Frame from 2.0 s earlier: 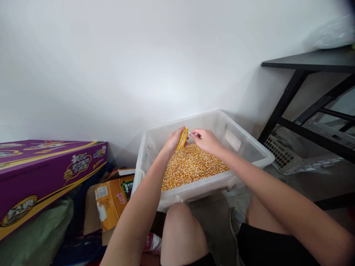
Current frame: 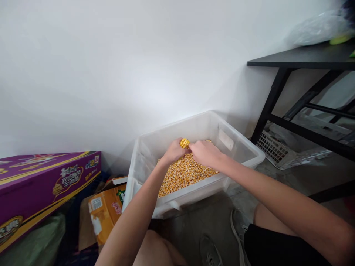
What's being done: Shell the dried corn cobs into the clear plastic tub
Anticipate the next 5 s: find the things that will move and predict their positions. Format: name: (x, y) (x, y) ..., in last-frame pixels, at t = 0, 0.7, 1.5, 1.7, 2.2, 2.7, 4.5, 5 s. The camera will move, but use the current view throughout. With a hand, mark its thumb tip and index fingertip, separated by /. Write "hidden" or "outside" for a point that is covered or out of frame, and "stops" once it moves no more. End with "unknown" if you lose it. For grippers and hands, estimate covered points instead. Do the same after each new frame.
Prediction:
yellow dried corn cob: (185, 144) (176, 150) (176, 148) (175, 147) (182, 147) (185, 146) hidden (185, 146)
red-handled metal shelling tool: (191, 147) (195, 141) (200, 142) (200, 142) (191, 139) (190, 138) (194, 146) (195, 144)
left hand: (191, 152)/(187, 148) (185, 145)/(183, 147) (181, 142)/(178, 140) (184, 142)/(178, 140) (183, 132)/(191, 142) (183, 132)/(186, 138) unknown
right hand: (195, 152)/(194, 154) (196, 141)/(199, 146) (200, 144)/(201, 148) (199, 144)/(200, 147) (187, 144)/(189, 144) (189, 141)/(191, 144) (184, 137)/(186, 140) (182, 140)/(186, 137)

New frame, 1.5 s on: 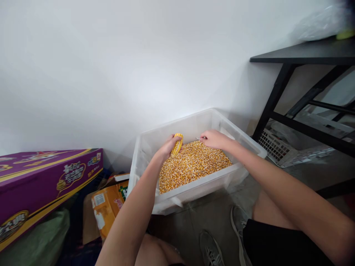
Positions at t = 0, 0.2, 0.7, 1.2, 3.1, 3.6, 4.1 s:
yellow dried corn cob: (177, 145) (177, 144) (184, 144) (186, 143) hidden (186, 143) (187, 145)
red-handled metal shelling tool: (202, 139) (201, 139) (192, 136) (192, 135) (196, 143) (197, 141) (193, 134)
left hand: (183, 139)/(180, 137) (185, 139)/(180, 137) (185, 129)/(193, 139) (185, 129)/(188, 135) unknown
right hand: (201, 141)/(203, 145) (200, 141)/(202, 145) (189, 141)/(190, 141) (190, 138)/(192, 141) (186, 134)/(188, 137) (184, 136)/(187, 134) (190, 139)/(191, 140)

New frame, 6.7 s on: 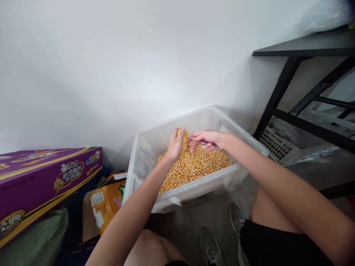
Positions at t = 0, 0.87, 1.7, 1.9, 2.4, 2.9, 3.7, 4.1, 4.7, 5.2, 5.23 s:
yellow dried corn cob: hidden (185, 144) (185, 145) (185, 146) (182, 145) (186, 147) (192, 148) (190, 147) (184, 147) (187, 144) (188, 144)
red-handled metal shelling tool: (201, 143) (197, 146) (196, 133) (196, 134) (198, 134) (196, 139) hidden hidden (203, 137) stops
right hand: (192, 140)/(189, 143) (190, 143)/(193, 146) (189, 140)/(192, 138) (191, 140)/(192, 140) (196, 134)/(197, 139) (196, 141)/(197, 145) (204, 149)/(200, 149) (201, 149)/(199, 150) (200, 140)/(200, 144) (200, 143)/(205, 148) (200, 143)/(205, 149)

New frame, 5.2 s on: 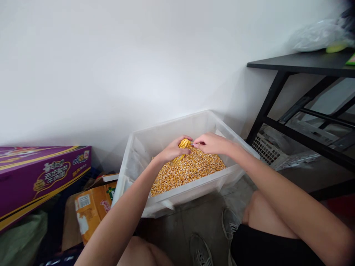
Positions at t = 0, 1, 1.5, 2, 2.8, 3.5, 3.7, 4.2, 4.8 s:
yellow dried corn cob: (184, 146) (185, 146) (186, 147) (185, 149) (184, 156) (183, 151) (184, 150) (184, 141) (185, 141)
red-handled metal shelling tool: (198, 143) (192, 146) hidden hidden (195, 151) (193, 144) (194, 144) (201, 145) (202, 144)
left hand: (190, 151)/(193, 140) (191, 147)/(193, 145) (190, 150)/(194, 146) (189, 155)/(194, 149) (192, 161)/(196, 154) (190, 158)/(190, 154) (190, 157)/(193, 151) (194, 144)/(191, 139) (196, 140)/(191, 138)
right hand: (196, 146)/(201, 152) (200, 150)/(194, 147) (199, 151)/(195, 150) (197, 152)/(196, 152) (196, 155)/(200, 158) (191, 150)/(192, 150) (191, 149)/(192, 150) (187, 135)/(192, 141) (189, 135)/(191, 136)

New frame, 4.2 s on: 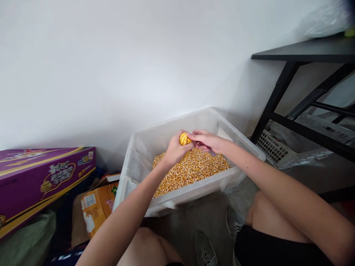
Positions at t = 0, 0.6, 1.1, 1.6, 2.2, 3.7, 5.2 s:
yellow dried corn cob: (185, 141) (185, 141) (184, 141) (186, 142) (185, 145) (184, 151) (184, 145)
red-handled metal shelling tool: (202, 145) (203, 144) (196, 142) (195, 143) hidden (193, 146) (192, 141)
left hand: (195, 144)/(192, 139) (196, 140)/(191, 138) (191, 147)/(185, 137) (191, 150)/(187, 140) (192, 151)/(189, 146) (193, 154)/(191, 148) (192, 153)/(190, 145)
right hand: (187, 135)/(192, 141) (189, 135)/(192, 135) (196, 143)/(198, 148) (199, 147)/(198, 148) (194, 150)/(194, 151) (194, 150)/(194, 152) (189, 145)/(188, 141)

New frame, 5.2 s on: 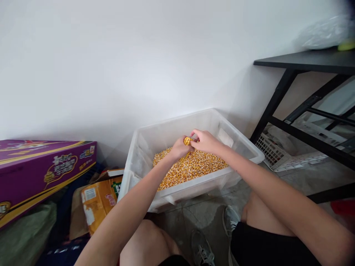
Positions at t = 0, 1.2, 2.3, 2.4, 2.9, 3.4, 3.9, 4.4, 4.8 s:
red-handled metal shelling tool: (195, 139) (194, 141) (199, 138) (198, 139) (195, 141) (197, 146) (197, 146) (197, 149) (202, 149)
right hand: (192, 142)/(191, 139) (193, 141)/(192, 142) (196, 135)/(195, 140) (195, 137)/(195, 142) (192, 143)/(193, 147) (196, 148)/(193, 152) (193, 147)/(193, 152) (192, 147)/(192, 151) (194, 144)/(194, 146)

